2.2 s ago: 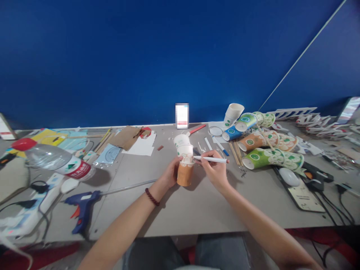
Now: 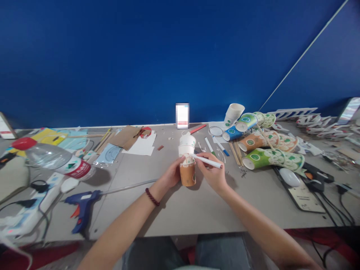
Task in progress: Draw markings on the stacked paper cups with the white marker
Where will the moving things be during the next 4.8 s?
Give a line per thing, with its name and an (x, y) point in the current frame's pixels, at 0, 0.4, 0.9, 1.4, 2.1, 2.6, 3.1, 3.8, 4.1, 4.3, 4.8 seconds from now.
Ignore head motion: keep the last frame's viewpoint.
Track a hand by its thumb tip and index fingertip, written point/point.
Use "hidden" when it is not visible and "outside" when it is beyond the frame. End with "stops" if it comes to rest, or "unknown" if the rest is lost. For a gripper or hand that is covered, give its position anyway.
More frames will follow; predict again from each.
right hand: (197, 159)/(196, 158) (197, 159)/(196, 158) (198, 158)/(197, 157) (200, 156)/(200, 156) (199, 157)/(202, 159) (203, 155)/(206, 157) (204, 155)/(206, 155) (198, 160)/(197, 158) (198, 159)/(197, 159) (198, 159)/(197, 158) (200, 157)/(199, 156)

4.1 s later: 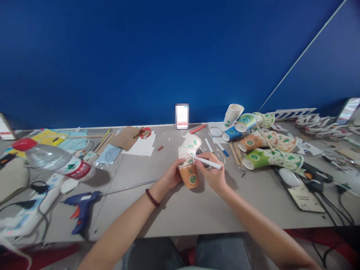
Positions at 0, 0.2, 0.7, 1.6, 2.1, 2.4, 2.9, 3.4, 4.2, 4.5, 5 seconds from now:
right hand: (198, 159)/(197, 159) (198, 159)/(196, 158) (200, 158)/(199, 157) (201, 157)/(200, 156) (202, 157)/(201, 157) (202, 157)/(201, 158) (204, 156)/(204, 156) (201, 158)/(201, 158) (199, 159)/(198, 159) (199, 158)/(199, 157) (200, 157)/(201, 156)

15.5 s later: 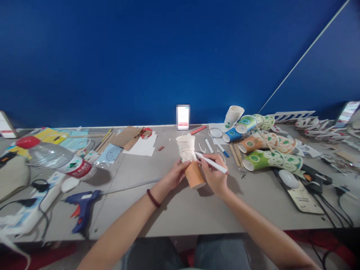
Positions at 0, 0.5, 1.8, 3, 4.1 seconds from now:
stacked orange and white paper cups: (190, 161) (190, 158) (188, 154) (204, 148) (204, 145)
white marker: (212, 163) (212, 164) (206, 160) hidden (214, 153)
right hand: (202, 159)/(203, 158) (202, 160)/(203, 159) (191, 164)/(198, 152) (211, 155)/(201, 148) (210, 155)/(209, 147)

